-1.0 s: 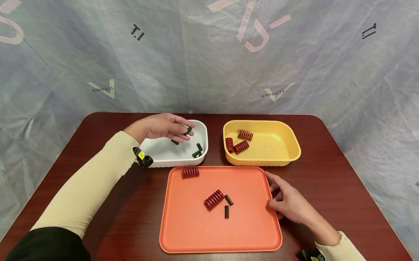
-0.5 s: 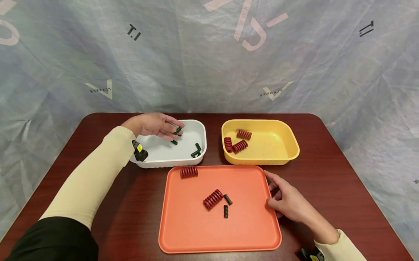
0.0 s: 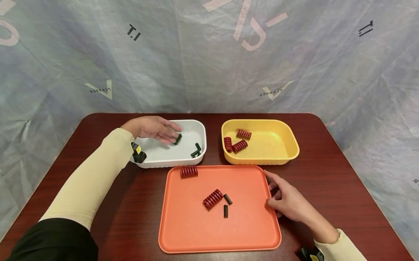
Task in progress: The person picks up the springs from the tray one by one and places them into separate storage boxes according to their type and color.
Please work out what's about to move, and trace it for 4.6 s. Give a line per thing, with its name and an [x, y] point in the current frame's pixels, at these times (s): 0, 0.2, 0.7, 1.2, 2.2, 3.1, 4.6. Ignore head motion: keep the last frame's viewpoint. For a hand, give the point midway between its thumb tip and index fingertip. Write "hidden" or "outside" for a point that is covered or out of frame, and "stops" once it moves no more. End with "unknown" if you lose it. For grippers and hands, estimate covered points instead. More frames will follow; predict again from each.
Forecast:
small dark green spring: [178, 138] [195, 145] stops
left hand: [177, 133] [176, 133] [174, 130] [170, 150] [169, 189] stops
right hand: [265, 187] [265, 187] [265, 187] [265, 187] [265, 187] [226, 178] [197, 175]

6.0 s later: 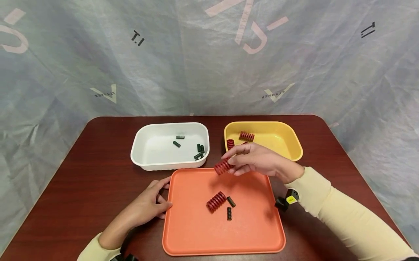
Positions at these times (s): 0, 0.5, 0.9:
large red spring: [223, 167] [242, 144] hidden
right hand: [227, 162] [245, 138] unknown

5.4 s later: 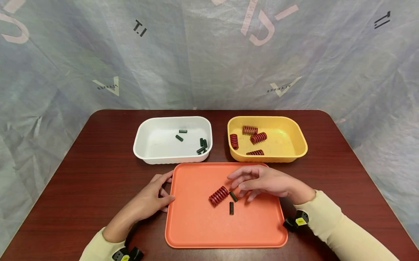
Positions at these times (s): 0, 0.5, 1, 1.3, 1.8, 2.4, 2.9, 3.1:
large red spring: [219, 196] [219, 196] [223, 195] [226, 188] [229, 184] [242, 159] [253, 139] hidden
right hand: [235, 184] [225, 189] [225, 189] [227, 185] [231, 181] [244, 155] [256, 134] unknown

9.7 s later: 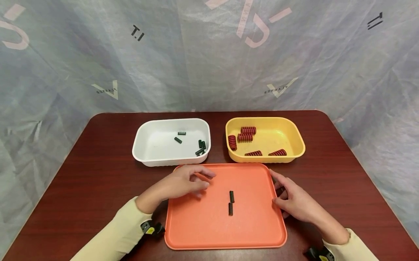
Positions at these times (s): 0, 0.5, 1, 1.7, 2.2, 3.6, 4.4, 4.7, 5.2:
small dark green spring: [232, 196] [232, 196] [230, 198] [232, 193] [227, 184] [186, 131] [180, 138] [180, 139] [178, 146]
left hand: [212, 182] [232, 188] [234, 196] [233, 191] [228, 181] [187, 130] [181, 137] [180, 138] unknown

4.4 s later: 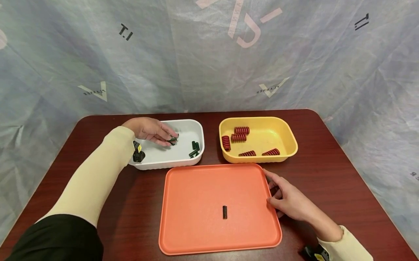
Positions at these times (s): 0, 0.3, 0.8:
small dark green spring: [173, 140] [173, 141] [171, 148]

